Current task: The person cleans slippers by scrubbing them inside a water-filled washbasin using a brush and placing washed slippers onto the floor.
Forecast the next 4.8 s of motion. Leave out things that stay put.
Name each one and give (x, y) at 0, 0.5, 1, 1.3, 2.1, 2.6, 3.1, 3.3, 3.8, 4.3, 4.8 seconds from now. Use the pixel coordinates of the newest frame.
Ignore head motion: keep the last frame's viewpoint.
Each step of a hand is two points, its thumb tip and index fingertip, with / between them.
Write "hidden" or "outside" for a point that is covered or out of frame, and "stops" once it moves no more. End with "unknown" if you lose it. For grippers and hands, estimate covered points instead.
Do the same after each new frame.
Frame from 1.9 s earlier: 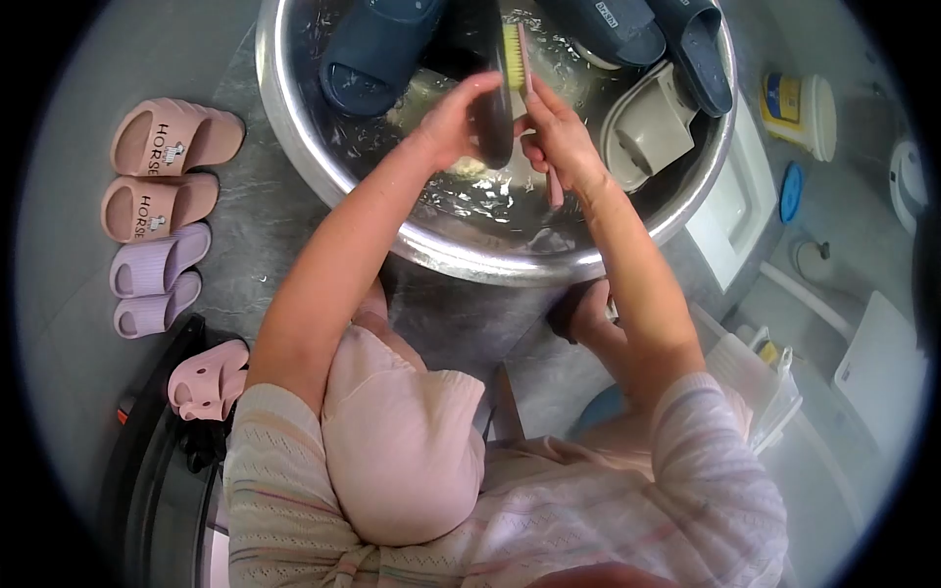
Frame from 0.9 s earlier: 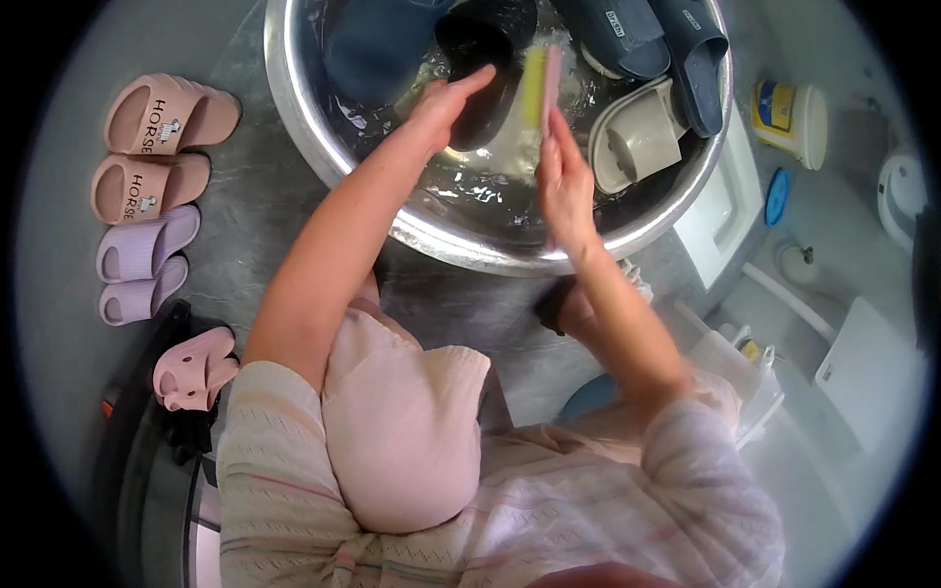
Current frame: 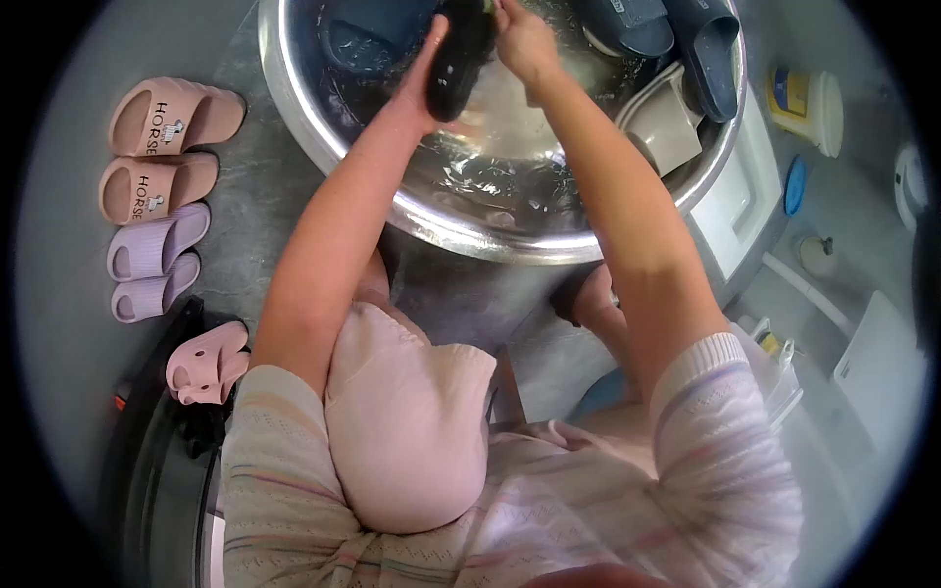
black quilted slipper: (465, 44) (450, 64) (453, 50) (455, 58) (490, 45) (473, 43) (492, 64) (477, 62) (490, 69) (457, 69) (441, 81)
pink scrub brush with yellow bristles: (498, 15) (472, 65) (467, 26) (480, 55) (472, 83) (454, 129) (579, 69) (562, 93) (564, 91) (486, 88) (516, 34)
left hand: (436, 19)/(481, 44) (430, 31)/(466, 37) (416, 30)/(452, 30) (435, 34)/(483, 43) (434, 24)/(504, 32) (439, 25)/(505, 32) (481, 97)/(475, 40) (458, 102)/(455, 50) (486, 21)/(514, 26) (455, 13)/(485, 24) (490, 27)/(516, 36)
right hand: (496, 5)/outside (483, 94)/(481, 63) (474, 57)/(476, 31) (490, 87)/(486, 59) (488, 139)/(480, 91) (466, 165)/(468, 116) (583, 29)/(561, 37) (543, 48)/(545, 46) (553, 51)/(552, 50) (494, 109)/(492, 73) (518, 58)/(518, 37)

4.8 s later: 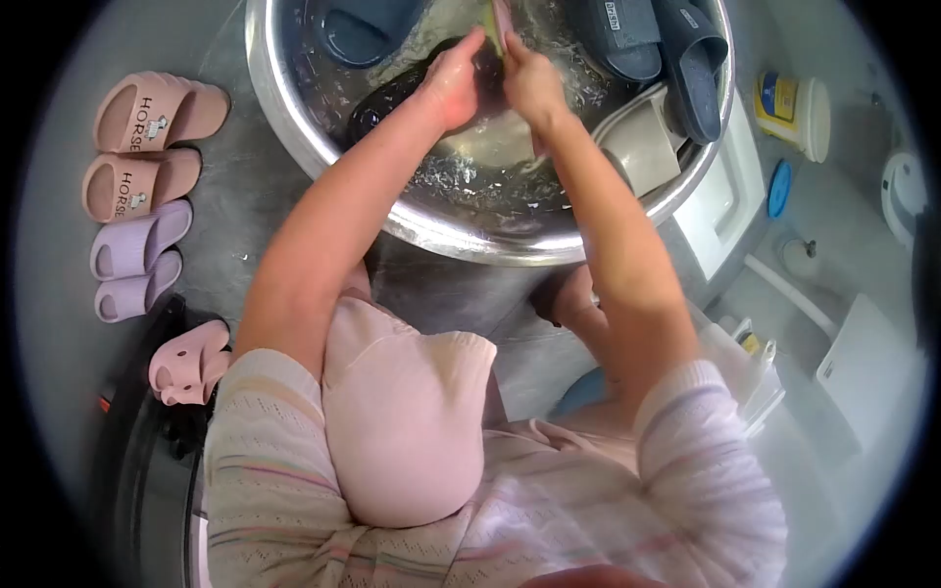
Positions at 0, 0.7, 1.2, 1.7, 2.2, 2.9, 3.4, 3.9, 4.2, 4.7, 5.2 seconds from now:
black quilted slipper: (426, 79) (451, 65) (438, 79) (469, 70) (413, 50) (392, 59) (447, 67) (423, 66) (454, 55) (463, 41) (435, 63)
pink scrub brush with yellow bristles: (504, 34) (495, 39) (468, 84) (500, 30) (501, 74) (471, 44) (519, 46) (485, 63) (507, 17) (537, 26) (536, 35)
left hand: (478, 27)/(505, 36) (455, 16)/(483, 19) (437, 12)/(474, 21) (463, 14)/(486, 18) (492, 78)/(484, 80) (465, 72)/(446, 76) (455, 13)/(482, 18) (450, 7)/(488, 13) (445, 7)/(476, 5) outside (399, 103)/(372, 77)
right hand: (505, 59)/(506, 37) (498, 69)/(497, 46) (476, 126)/(472, 86) (506, 51)/(505, 26) (514, 107)/(510, 69) (483, 78)/(478, 46) (519, 71)/(518, 41) (489, 96)/(488, 60) (512, 29)/(510, 1) (524, 36)/(539, 16) (523, 52)/(540, 29)

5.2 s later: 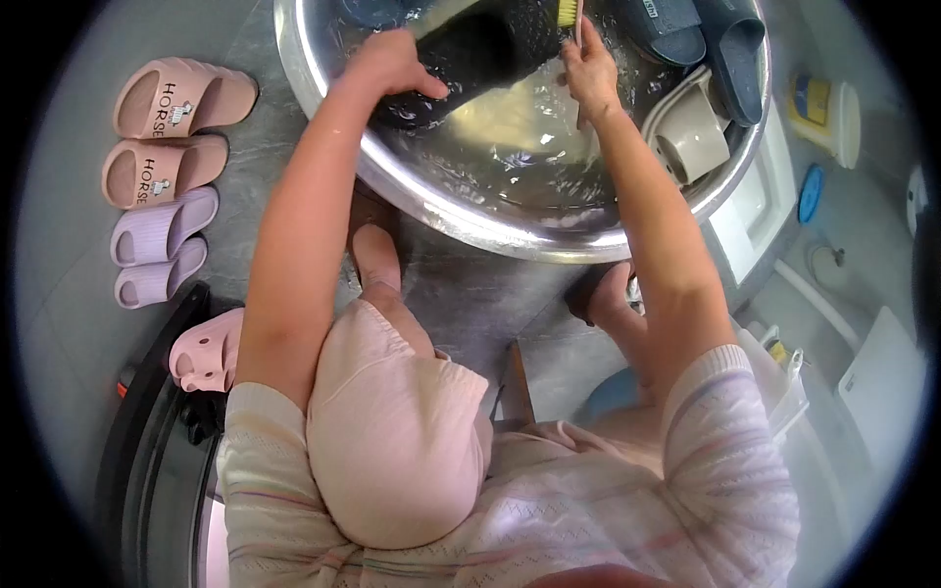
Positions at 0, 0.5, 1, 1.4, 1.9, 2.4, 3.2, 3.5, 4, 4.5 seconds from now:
black quilted slipper: (473, 51) (504, 34) (497, 29) (499, 28) (499, 32) (498, 27) (488, 19) (482, 18) (502, 30) (510, 28)
pink scrub brush with yellow bristles: (576, 26) (543, 36) (548, 63) (551, 58) (542, 56) (511, 94) (506, 65) (500, 55) (542, 10) (502, 72)
left hand: (436, 91)/(408, 64) (498, 55)/(502, 46) outside/(517, 4) (475, 4)/(519, 18) (474, 15)/(505, 32) (466, 7)/(509, 23) (452, 7)/(487, 13) (453, 1)/(492, 9) (463, 2)/(523, 15) (458, 14)/(487, 21)
right hand: (563, 43)/(579, 20) (540, 59)/(545, 27) (536, 90)/(549, 42) (553, 89)/(554, 62) (533, 102)/(538, 70) (524, 147)/(517, 108) (511, 106)/(507, 69) (508, 93)/(501, 59) (550, 24)/outside (514, 120)/(510, 80)

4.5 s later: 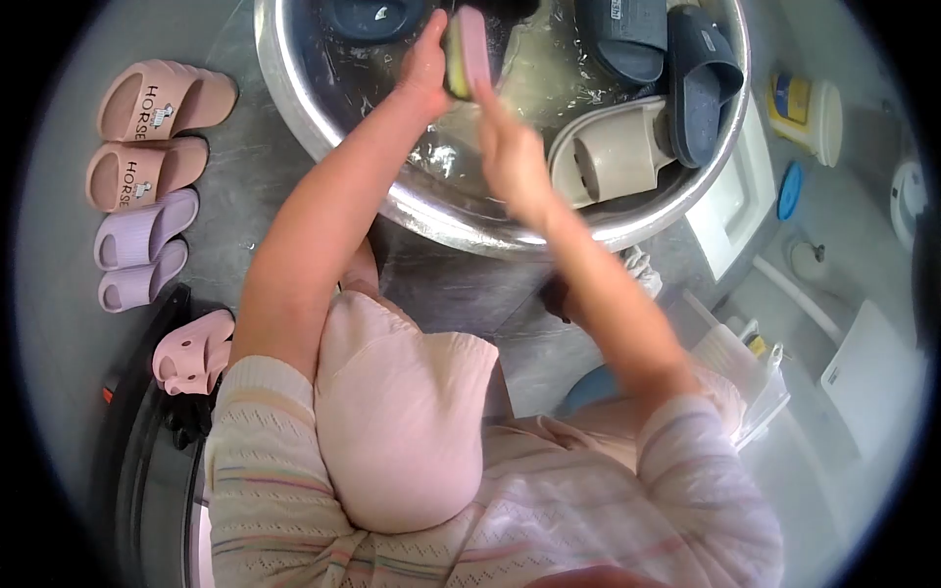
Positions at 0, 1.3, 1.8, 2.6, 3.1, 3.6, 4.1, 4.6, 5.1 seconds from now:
black quilted slipper: (485, 29) (466, 78) (488, 87) (503, 90) (497, 94) stops
pink scrub brush with yellow bristles: (475, 73) (478, 91) (489, 55) (504, 6) (471, 24) (475, 21) (477, 30) (490, 14) hidden
left hand: (434, 16)/(463, 23) outside/(478, 5) (461, 17)/(488, 25) (463, 30)/(477, 31) (444, 15)/(466, 24) (429, 12)/(447, 20) (443, 20)/(452, 30) (442, 24)/(450, 34) (462, 16)/(501, 31)
right hand: (486, 121)/(483, 82) (480, 117)/(475, 81) (502, 113)/(495, 74) (512, 80)/(515, 96) (503, 106)/(500, 107) (506, 115)/(498, 97) (516, 121)/(508, 101) (513, 89)/(516, 100) (516, 92)/(505, 72)

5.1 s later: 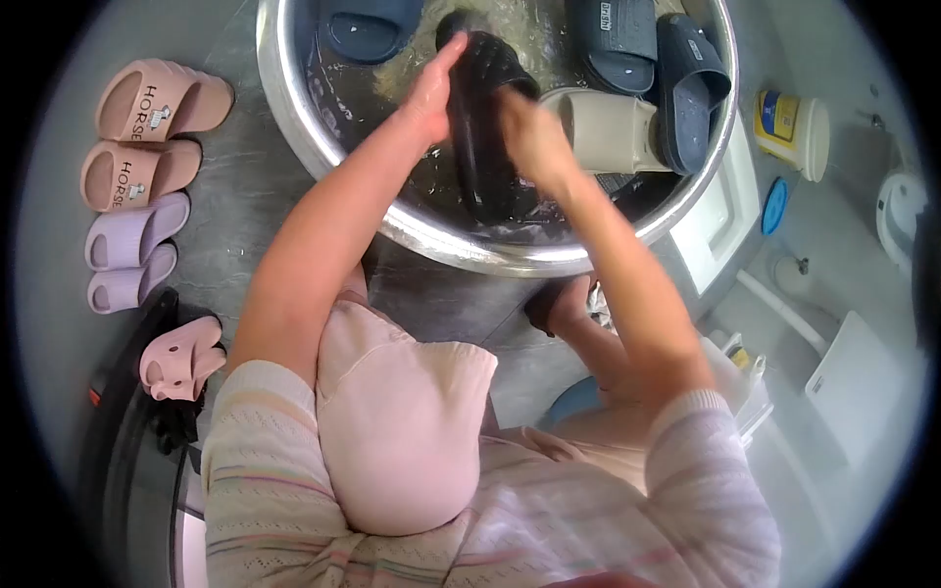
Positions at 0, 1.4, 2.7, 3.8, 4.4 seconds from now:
black quilted slipper: (487, 115) (478, 63) (468, 71) (489, 105) (464, 90)
pink scrub brush with yellow bristles: hidden (535, 122) (505, 40) (530, 50) (503, 59)
left hand: (459, 35)/(496, 50) (473, 63)/(480, 65) (456, 32)/(461, 30) (485, 82)/(488, 68) (459, 47)/(459, 45)
right hand: (508, 112)/(498, 91) (553, 171)/(551, 136) (495, 76)/(519, 47) (539, 72)/(534, 52) (510, 103)/(507, 79)

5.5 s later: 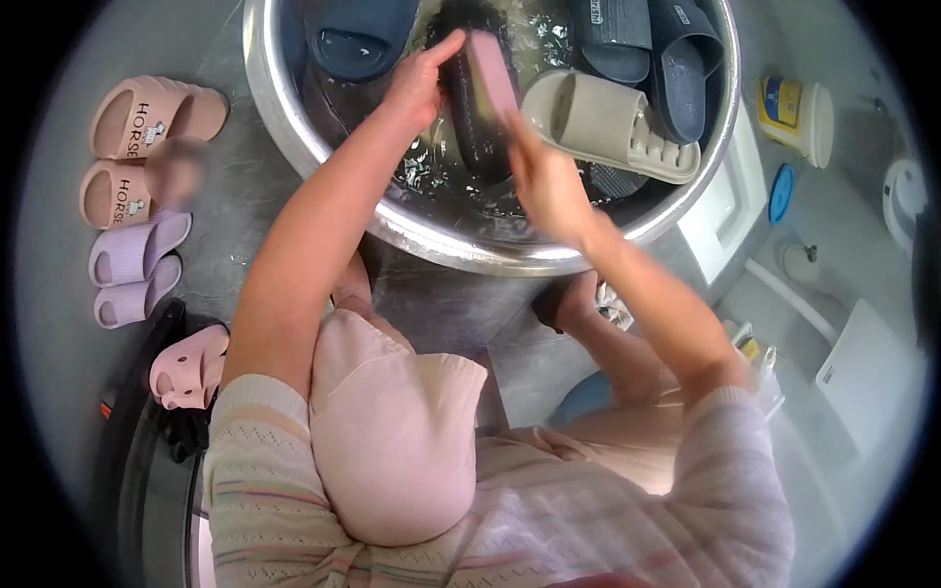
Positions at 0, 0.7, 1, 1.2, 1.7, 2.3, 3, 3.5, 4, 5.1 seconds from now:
black quilted slipper: (476, 91) (488, 77) (642, 81) (839, 190) (814, 365) (823, 277) (841, 305) (842, 283) (776, 94) (769, 169)
pink scrub brush with yellow bristles: (500, 96) (561, 206) (735, 188) (864, 316) (866, 327) (868, 315) (888, 296) (885, 288) (762, 316) (765, 158)
left hand: (463, 37)/(468, 43) (472, 45)/(473, 23) outside unknown
right hand: (517, 148)/(513, 110) (588, 249)/(577, 208) (712, 259)/(699, 243) (838, 342)/(815, 330) (848, 351)/(823, 318) (863, 317)/(858, 291) (867, 304)/(868, 282) (867, 299)/(857, 276) (700, 380)/(748, 314) (769, 193)/(757, 132)

